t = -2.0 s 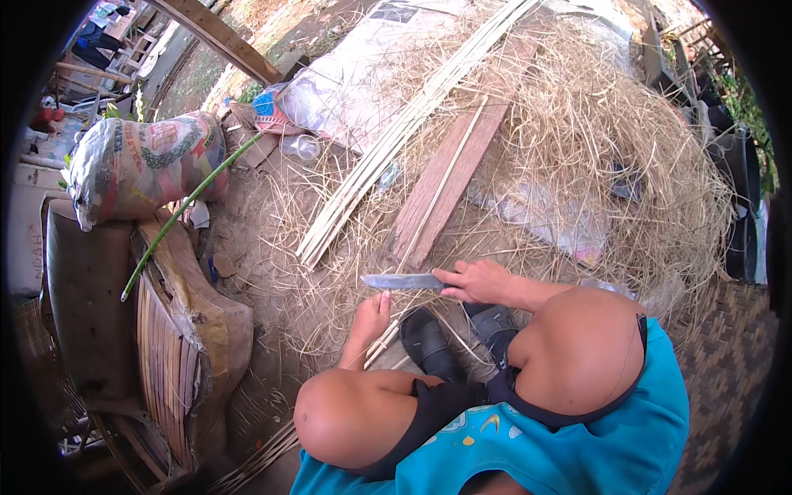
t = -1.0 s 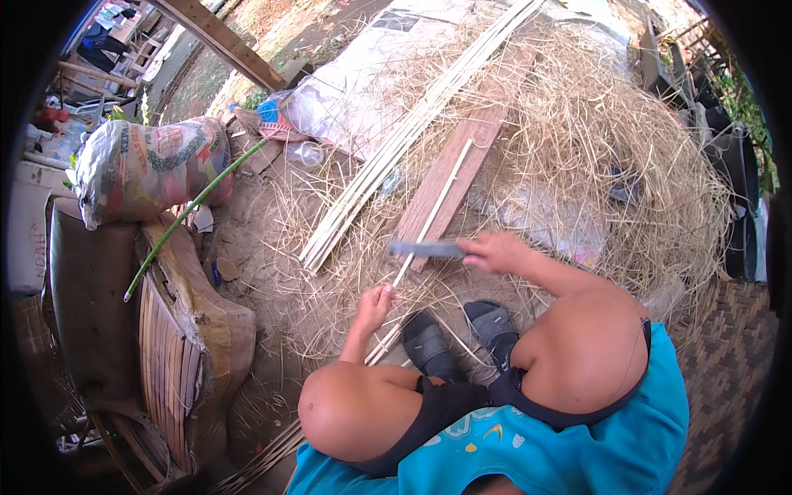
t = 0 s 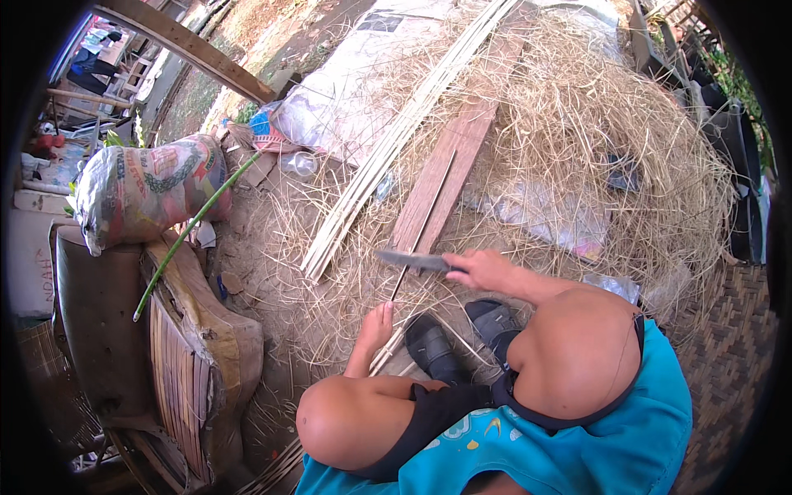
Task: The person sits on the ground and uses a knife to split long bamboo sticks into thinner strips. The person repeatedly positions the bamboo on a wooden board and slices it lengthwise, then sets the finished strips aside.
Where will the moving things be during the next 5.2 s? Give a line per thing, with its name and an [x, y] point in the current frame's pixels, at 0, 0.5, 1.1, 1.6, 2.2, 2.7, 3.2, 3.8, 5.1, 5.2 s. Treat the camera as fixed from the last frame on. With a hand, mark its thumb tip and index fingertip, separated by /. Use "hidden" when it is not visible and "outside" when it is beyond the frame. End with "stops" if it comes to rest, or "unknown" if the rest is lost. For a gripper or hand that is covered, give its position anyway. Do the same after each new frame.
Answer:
knife with dark handle: [426, 261] [422, 287] [417, 275] [486, 211] [442, 209] [470, 198] [504, 213] [484, 197] [350, 308] [387, 212]
long bamboo strip with one dark side: hidden hidden hidden hidden hidden hidden [407, 62] [461, 107] [425, 163] [423, 162]
narrow curved bamboo strip: hidden hidden hidden hidden hidden hidden [399, 60] [355, 126] stops
left hand: [390, 301]/[390, 311] [397, 289]/[392, 297] [385, 297]/[382, 311] [332, 377]/[326, 370] [302, 220]/[303, 221] [326, 217]/[317, 215] [286, 206]/[275, 205] [387, 208]/[384, 222] [435, 143]/[432, 140] [435, 141]/[431, 140]
right hand: [451, 278]/[450, 259] [449, 293]/[445, 277] [451, 266]/[448, 249] [502, 235]/[504, 214] [458, 234]/[461, 213] [487, 221]/[489, 200] [522, 240]/[523, 218] [486, 231]/[480, 219] [400, 282]/[391, 273] [412, 234]/[411, 234]

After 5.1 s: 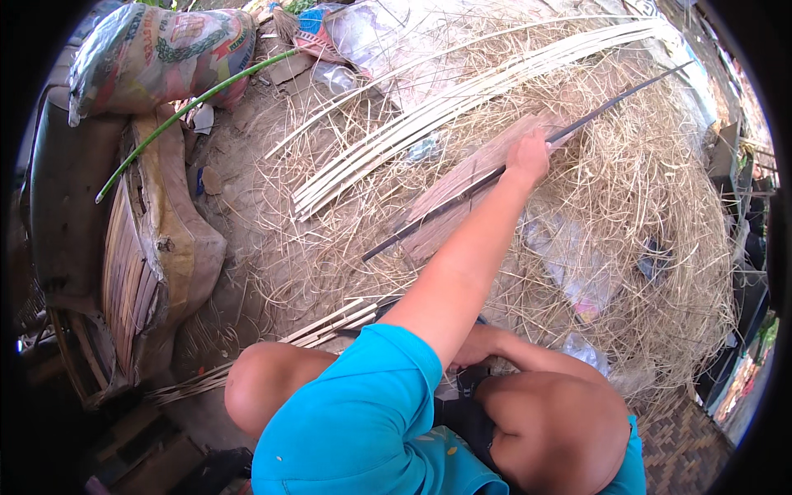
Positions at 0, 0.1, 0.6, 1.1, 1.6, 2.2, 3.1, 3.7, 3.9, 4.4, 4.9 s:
knife with dark handle: [350, 333] [447, 209] [476, 170] [388, 266] [468, 184] [347, 325] [505, 240] [523, 256] [633, 218] [556, 240] [501, 274]
long bamboo strip with one dark side: [514, 162] [512, 159] [504, 160] [505, 167] [502, 161] [504, 171] [531, 205] [555, 203] [560, 206] [575, 197] [564, 211]
left hand: [542, 148]/[537, 139] [542, 145]/[535, 139] [536, 138]/[529, 140] [537, 145]/[525, 143] [540, 138]/[526, 143] [544, 146]/[529, 147] [390, 309]/[383, 322] [360, 326]/[355, 327] [367, 328]/[359, 328] [387, 322]/[375, 335] [380, 325]/[369, 323]
right hand: [432, 326]/[423, 305] [470, 261]/[465, 254] [470, 238]/[470, 227] [427, 320]/[417, 299] [468, 251]/[463, 248] [410, 337]/[410, 312] [529, 284]/[539, 260] [591, 262]/[593, 248] [622, 253]/[623, 248] [558, 292]/[563, 276] [534, 305]/[542, 283]

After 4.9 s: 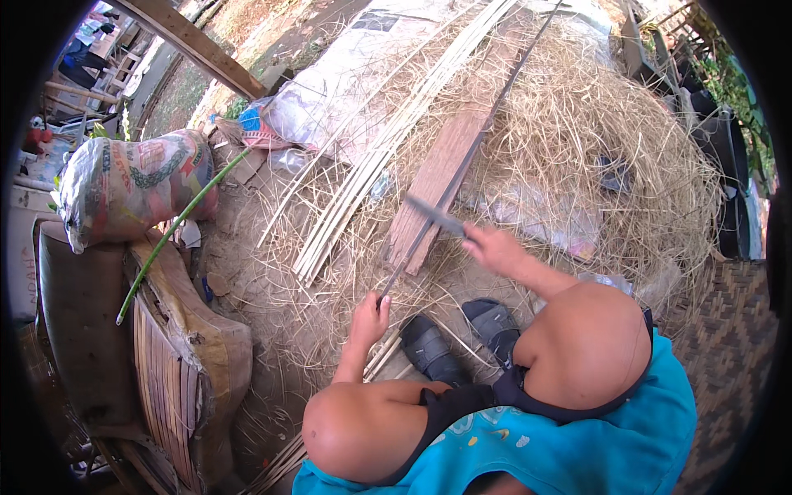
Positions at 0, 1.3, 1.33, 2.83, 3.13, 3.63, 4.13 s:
knife with dark handle: [445, 222] [427, 269] [451, 222] [463, 191] [475, 178] [458, 209] [467, 187]
long bamboo strip with one dark side: [468, 161] [444, 198] [445, 203] [454, 172] [454, 182] [446, 196] [438, 207]
left hand: [383, 299]/[377, 306] [380, 314]/[371, 321] [382, 313]/[373, 320] [383, 306]/[383, 318] [369, 322]/[372, 337] [396, 290]/[398, 302] [376, 300]/[380, 315]
right hand: [480, 229]/[480, 214] [485, 228]/[483, 211] [490, 221]/[489, 204] [482, 210]/[483, 198] [493, 201]/[493, 181] [490, 208]/[490, 198] [494, 206]/[489, 185]

